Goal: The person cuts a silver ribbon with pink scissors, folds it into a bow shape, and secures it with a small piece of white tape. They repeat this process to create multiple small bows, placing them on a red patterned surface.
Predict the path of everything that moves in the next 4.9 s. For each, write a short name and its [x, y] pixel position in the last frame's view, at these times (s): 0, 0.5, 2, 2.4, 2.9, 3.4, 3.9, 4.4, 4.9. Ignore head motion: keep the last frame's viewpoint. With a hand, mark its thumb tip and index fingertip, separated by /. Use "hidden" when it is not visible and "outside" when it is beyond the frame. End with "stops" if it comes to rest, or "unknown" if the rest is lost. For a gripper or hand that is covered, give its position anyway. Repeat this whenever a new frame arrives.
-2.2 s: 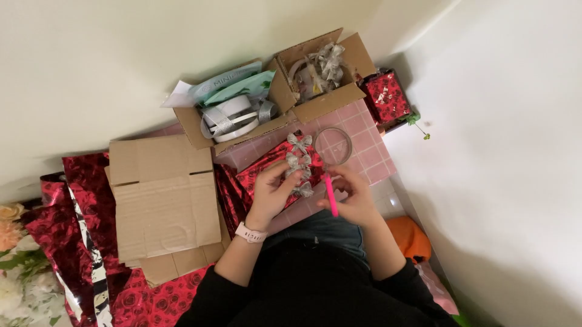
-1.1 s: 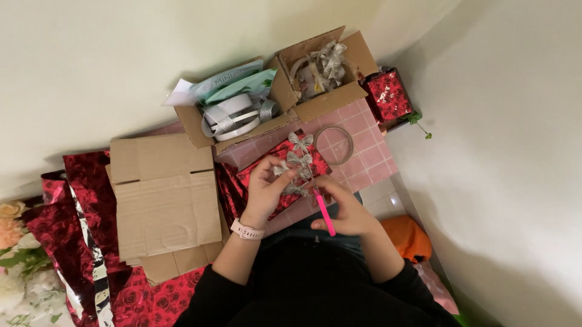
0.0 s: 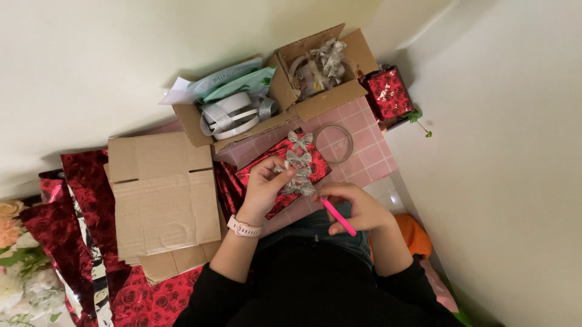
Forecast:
pink-handled scissors: [326, 203] [322, 201] [343, 156] [338, 151] stops
small silver ribbon bow: [284, 168] [287, 170] [295, 169] [298, 170] [284, 161] [287, 162] stops
left hand: [294, 170]/[288, 169] [299, 174]/[290, 170] [300, 177]/[297, 156] [305, 180]/[297, 172] [290, 170]/[282, 151] [291, 164]/[290, 155] [297, 168]/[293, 158] [294, 167]/[290, 158] [299, 169]/[293, 158]
right hand: [324, 238]/[317, 205] [319, 230]/[310, 201] [348, 177]/[353, 172] [326, 163]/[327, 145] [288, 160]/[292, 156] [295, 164]/[300, 161] [299, 166]/[303, 152] [296, 158]/[302, 151] [298, 155]/[302, 150]

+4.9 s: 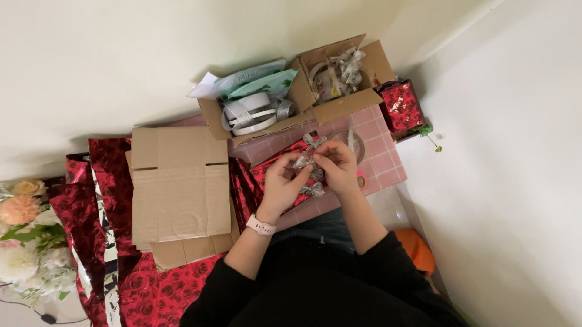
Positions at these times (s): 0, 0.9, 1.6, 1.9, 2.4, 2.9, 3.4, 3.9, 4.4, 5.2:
right hand: [313, 154]/[318, 149] [311, 162]/[314, 152] [309, 162]/[314, 152] [310, 162]/[319, 150] [311, 161]/[312, 155] stops

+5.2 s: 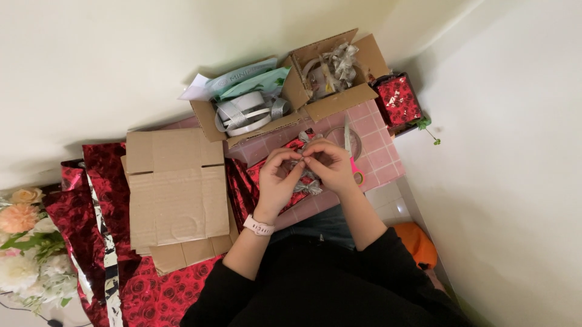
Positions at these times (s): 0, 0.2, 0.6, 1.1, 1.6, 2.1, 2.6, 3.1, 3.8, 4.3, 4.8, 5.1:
left hand: [305, 162]/[302, 156] [304, 162]/[300, 156] [308, 162]/[305, 158] [308, 163]/[304, 153] [307, 164]/[295, 149] [308, 166]/[297, 152] [300, 163]/[296, 153] [299, 162]/[296, 155] [299, 163]/[296, 156] [299, 162]/[296, 155] [298, 160]/[295, 153] [304, 164]/[291, 147]

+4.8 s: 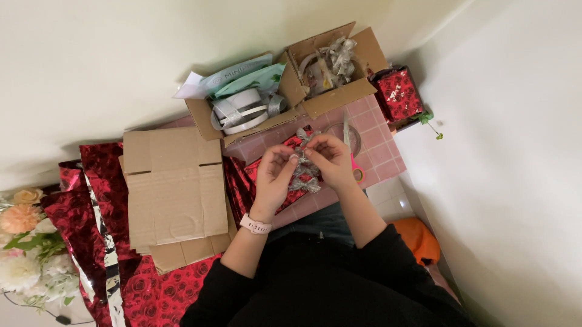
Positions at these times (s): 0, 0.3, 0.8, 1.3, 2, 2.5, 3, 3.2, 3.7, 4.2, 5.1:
small silver ribbon bow: [299, 157] [298, 158] [297, 159] [297, 158] [302, 159] [295, 154] [294, 154] [294, 156] [298, 154] [295, 157] [263, 175]
left hand: [296, 157]/[292, 150] [301, 161]/[288, 144] [302, 163]/[283, 156] [305, 160]/[300, 148] [306, 163]/[302, 156] [303, 155]/[297, 148] [302, 153]/[295, 147] [301, 155]/[293, 149] [302, 157]/[293, 148] [291, 169]/[289, 156] [256, 190]/[254, 179]
right hand: [303, 150]/[307, 145] [304, 150]/[307, 143] [304, 150]/[309, 143] [303, 154]/[307, 140] [310, 149]/[317, 141] [307, 149]/[303, 142] [304, 151]/[299, 144] [302, 152]/[296, 147] [304, 154]/[304, 134] [308, 153]/[308, 135] [356, 130]/[345, 123]

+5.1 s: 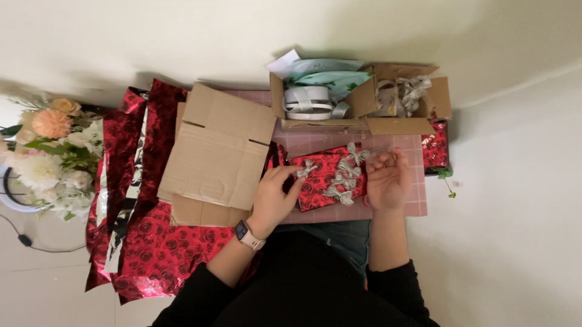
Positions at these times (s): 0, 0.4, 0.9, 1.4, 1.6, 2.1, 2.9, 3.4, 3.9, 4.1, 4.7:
pink-handled scissors: [386, 172] [386, 172] [386, 172] [386, 172] [386, 172] [386, 172] [386, 172] [388, 178] [400, 189] [402, 190] [393, 184]
small silver ribbon bow: [306, 169] [309, 171] [303, 156] stops
red rose-patterned gift box with silver bows: [328, 176] [327, 180] [317, 183] [317, 183] [316, 182] [324, 184] [332, 175] stops
roll of white tape: [378, 167] [378, 167] [378, 167] [378, 167] [378, 167] [378, 167] [378, 167] [378, 167] [381, 166] [380, 167] [409, 176]
left hand: [303, 179]/[303, 169] [303, 181]/[305, 171] [299, 164]/[299, 153] [300, 168]/[302, 153] [299, 168]/[300, 153] [305, 178]/[304, 154] [313, 176]/[308, 150] [379, 193]/[384, 166] [378, 190]/[395, 151] [378, 187]/[398, 149] [423, 205]/[432, 152]
right hand: [402, 161]/[395, 150] [374, 162]/[374, 158] [354, 191]/[355, 187] [351, 186]/[350, 182] [350, 178]/[351, 169] [352, 201]/[374, 179] [358, 185]/[370, 163] [382, 190]/[404, 174] [409, 200]/[413, 194] [410, 201]/[415, 196] [435, 194]/[424, 180]

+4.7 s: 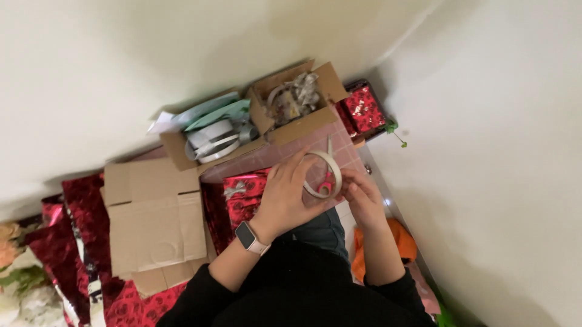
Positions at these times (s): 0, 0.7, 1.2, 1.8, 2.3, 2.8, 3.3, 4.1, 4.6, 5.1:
roll of white tape: [321, 175] [263, 218] [259, 219] [265, 219] [261, 208] [262, 205] [265, 204] [267, 209] [272, 204] [274, 202]
left hand: [332, 204]/[317, 156] [271, 243]/[252, 213] [275, 260]/[234, 220] [273, 243]/[252, 216] [279, 239]/[235, 195] [272, 221]/[245, 191] [272, 221]/[245, 188] [279, 223]/[248, 186] [279, 224]/[252, 189] [272, 213]/[267, 199]
right hand: [347, 183]/[337, 171] [273, 233]/[270, 232] [277, 244]/[270, 237] [280, 235]/[272, 229] [278, 229]/[271, 221] [269, 225]/[263, 223] [273, 226]/[264, 210] [276, 230]/[272, 226] [283, 225]/[280, 215] [281, 220]/[276, 216]

